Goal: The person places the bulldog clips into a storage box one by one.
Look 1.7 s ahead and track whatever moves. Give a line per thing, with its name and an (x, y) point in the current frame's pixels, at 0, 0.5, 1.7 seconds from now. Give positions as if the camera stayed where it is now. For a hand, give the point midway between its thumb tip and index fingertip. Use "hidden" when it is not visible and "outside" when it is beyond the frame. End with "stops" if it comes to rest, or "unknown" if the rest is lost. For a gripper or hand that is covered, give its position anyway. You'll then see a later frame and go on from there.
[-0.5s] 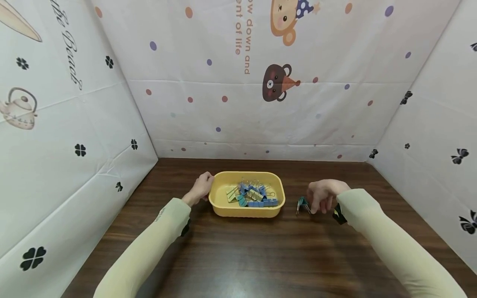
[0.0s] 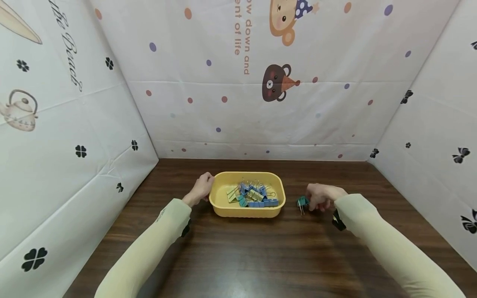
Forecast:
teal bulldog clip: (302, 203) (300, 196) (299, 186)
right hand: (314, 210) (312, 198) (306, 181)

